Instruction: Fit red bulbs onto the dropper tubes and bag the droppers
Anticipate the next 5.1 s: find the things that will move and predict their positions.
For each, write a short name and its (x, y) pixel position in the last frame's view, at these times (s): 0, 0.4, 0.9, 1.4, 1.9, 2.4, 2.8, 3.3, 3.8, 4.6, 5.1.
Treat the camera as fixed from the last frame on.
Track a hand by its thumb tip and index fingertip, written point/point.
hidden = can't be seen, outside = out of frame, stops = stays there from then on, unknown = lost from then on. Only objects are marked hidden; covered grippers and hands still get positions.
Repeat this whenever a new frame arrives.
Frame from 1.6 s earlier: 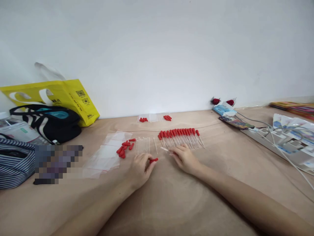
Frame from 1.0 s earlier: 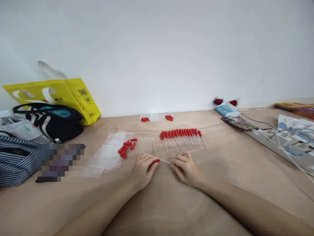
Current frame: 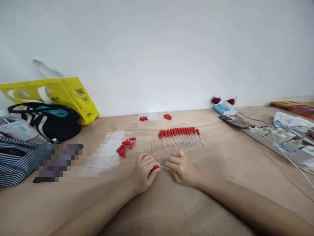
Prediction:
red rubber bulb: (156, 168) (156, 165) (156, 166) (156, 166) (154, 163) (155, 135) stops
clear dropper tube: (164, 167) (163, 165) (165, 166) (165, 166) (164, 166) (158, 141) (158, 140) (159, 142) stops
red rubber bulb: (132, 139) (132, 139) (132, 139) (132, 139) (132, 139) (132, 139) (132, 139) (133, 139) (136, 138) (154, 160) (153, 162)
clear dropper tube: hidden hidden hidden hidden hidden hidden hidden (152, 145) (166, 141) (165, 159) (162, 164)
left hand: (159, 168)/(159, 171) (158, 165)/(159, 167) (156, 165)/(153, 168) (157, 166)/(155, 168) (156, 165)/(156, 163) (139, 150)/(136, 144) (134, 149)/(130, 144) (133, 139)/(136, 136) (138, 138)/(141, 136) (156, 164)/(159, 159) (156, 161)/(158, 163)
right hand: (168, 167)/(166, 169) (166, 168)/(165, 169) (169, 167)/(168, 168) (169, 167)/(167, 168) (168, 168)/(167, 169) (159, 142)/(160, 145) (157, 142)/(160, 143) (154, 144)/(156, 146) (170, 143)/(168, 143) (170, 163)/(167, 162) (169, 168)/(165, 168)

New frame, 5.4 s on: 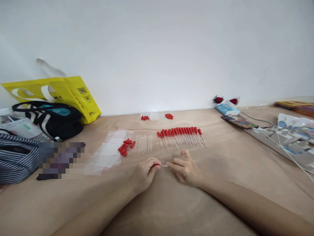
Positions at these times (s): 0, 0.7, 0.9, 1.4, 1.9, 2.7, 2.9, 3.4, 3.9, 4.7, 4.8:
red rubber bulb: (157, 166) (158, 164) (158, 166) (156, 167) (164, 137) hidden hidden hidden hidden hidden hidden
clear dropper tube: (164, 166) (165, 164) (166, 166) (164, 167) (165, 143) hidden hidden hidden hidden hidden hidden
clear dropper tube: hidden hidden hidden hidden hidden hidden hidden hidden (159, 142) (172, 155) (171, 155)
stack of clear zip bags: (108, 153) (108, 153) (108, 153) (108, 153) (108, 153) (108, 153) (106, 152) (117, 153) (112, 151) (111, 156) (111, 156)
pile of red rubber bulbs: (126, 146) (126, 146) (126, 146) (126, 146) (126, 146) (130, 145) (132, 143) (144, 144) (141, 148) (138, 146) (138, 146)
row of clear dropper tubes: (145, 144) (145, 144) (145, 144) (145, 144) (145, 144) (145, 144) (145, 144) (152, 144) stops
left hand: (159, 165)/(161, 167) (162, 168)/(162, 165) (162, 167)/(162, 168) (159, 168)/(162, 170) (147, 154)/(143, 145) (131, 142)/(132, 139) (137, 141)/(138, 140) (148, 143)/(147, 140) (139, 143)/(139, 142) (138, 148)/(137, 147) (139, 148)/(138, 147)
right hand: (174, 167)/(166, 167) (170, 164)/(167, 167) (170, 165)/(167, 168) (167, 168)/(165, 167) (164, 142)/(164, 139) (150, 144)/(155, 145) (149, 145)/(154, 148) (159, 148)/(162, 150) (161, 145)/(163, 151) (176, 161)/(172, 160) (176, 161)/(173, 161)

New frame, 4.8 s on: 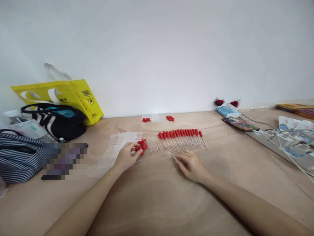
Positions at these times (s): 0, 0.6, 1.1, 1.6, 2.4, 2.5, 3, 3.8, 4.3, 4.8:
red rubber bulb: (138, 149) (151, 156) (161, 168) (158, 163) (157, 167) (157, 168) (160, 173) (167, 144) (174, 136) hidden
clear dropper tube: (172, 156) (174, 157) (172, 158) (167, 165) (166, 168) (166, 167) (167, 172) (174, 150) hidden hidden
left hand: (141, 149)/(140, 148) (148, 157)/(150, 157) (161, 169)/(165, 167) (160, 164)/(162, 165) (160, 167)/(162, 169) (161, 168)/(162, 170) (165, 173)/(165, 176) (154, 159)/(155, 150) (140, 151)/(135, 143) (143, 150)/(140, 148)
right hand: (178, 162)/(174, 162) (178, 159)/(178, 162) (177, 162)/(174, 162) (172, 170)/(169, 168) (173, 169)/(167, 169) (173, 169)/(168, 169) (171, 171)/(169, 175) (179, 154)/(174, 152) (175, 140)/(175, 139) (165, 142)/(166, 144)

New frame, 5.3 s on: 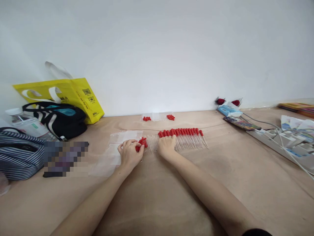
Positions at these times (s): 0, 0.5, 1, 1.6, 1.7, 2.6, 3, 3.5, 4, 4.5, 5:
red rubber bulb: (138, 149) (159, 166) (160, 166) (158, 160) (158, 161) (160, 169) (159, 164) (172, 136) hidden hidden hidden
clear dropper tube: hidden (176, 158) (173, 158) (168, 160) (167, 161) (167, 169) (166, 166) (174, 142) hidden hidden hidden
red rubber bulb: hidden hidden hidden hidden hidden hidden hidden hidden (141, 151) (146, 151) (159, 166)
clear dropper tube: hidden hidden hidden hidden hidden hidden hidden hidden hidden (155, 146) (169, 155)
left hand: (142, 145)/(141, 147) (154, 166)/(157, 167) (161, 167)/(163, 167) (158, 162)/(161, 161) (159, 162)/(162, 161) (163, 169)/(164, 172) (161, 164)/(162, 167) (143, 153)/(139, 145) (143, 152)/(140, 151) (145, 152)/(143, 154) (161, 168)/(164, 162)
right hand: (163, 143)/(162, 144) (184, 158)/(186, 159) (178, 159)/(181, 158) (173, 161)/(173, 164) (172, 163)/(169, 165) (171, 168)/(168, 170) (169, 168)/(167, 169) (174, 141)/(172, 143) (164, 140)/(166, 142) (158, 145)/(160, 146) (178, 158)/(171, 155)

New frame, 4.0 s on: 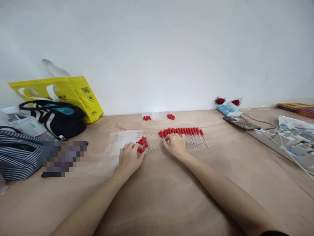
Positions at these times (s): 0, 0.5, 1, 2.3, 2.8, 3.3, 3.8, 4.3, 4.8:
red rubber bulb: (142, 150) (146, 150) (160, 165) (162, 166) (162, 167) (168, 146) (180, 133) hidden hidden
clear dropper tube: hidden (155, 145) (170, 154) (168, 166) (168, 167) (175, 152) hidden hidden hidden
red rubber bulb: hidden hidden hidden hidden hidden hidden hidden (140, 148) (141, 139)
left hand: (144, 152)/(141, 151) (145, 151)/(144, 153) (162, 168)/(165, 162) (162, 166)/(166, 168) (162, 168)/(166, 170) (155, 160)/(159, 151) (155, 160)/(155, 155) (144, 148)/(142, 148) (142, 140)/(141, 140)
right hand: (165, 140)/(167, 141) (158, 144)/(160, 145) (179, 157)/(172, 154) (176, 166)/(168, 166) (171, 167)/(167, 169) (178, 155)/(174, 152) (183, 137)/(182, 136) (177, 139)/(176, 139) (157, 143)/(159, 143)

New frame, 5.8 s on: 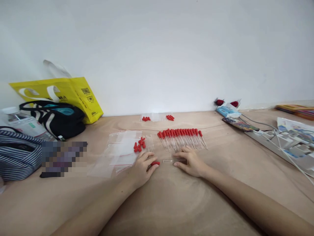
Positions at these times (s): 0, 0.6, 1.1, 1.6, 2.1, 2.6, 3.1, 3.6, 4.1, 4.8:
red rubber bulb: (156, 163) (159, 161) (157, 162) (159, 167) (160, 166) (158, 141) (157, 134) (153, 134) stops
clear dropper tube: (168, 161) (168, 160) (166, 162) (167, 166) (166, 167) (163, 149) (158, 141) hidden hidden (157, 144)
red rubber bulb: hidden hidden hidden hidden hidden hidden (137, 149) (137, 146) (138, 147) (157, 163)
clear dropper tube: hidden hidden hidden hidden hidden hidden hidden (151, 146) (156, 138) (169, 160)
left hand: (157, 164)/(159, 161) (159, 161)/(161, 162) (159, 161)/(160, 163) (161, 167)/(162, 171) (162, 166)/(163, 169) (140, 149)/(139, 147) (140, 150)/(137, 148) (139, 148)/(137, 148) (138, 149)/(136, 149) (161, 164)/(162, 164)
right hand: (175, 164)/(174, 159) (174, 162)/(174, 164) (172, 166)/(169, 168) (173, 167)/(169, 169) (170, 168)/(168, 169) (167, 153)/(165, 152) (158, 143)/(158, 142) (152, 143)/(154, 145) (160, 143)/(160, 145) (177, 162)/(174, 164)

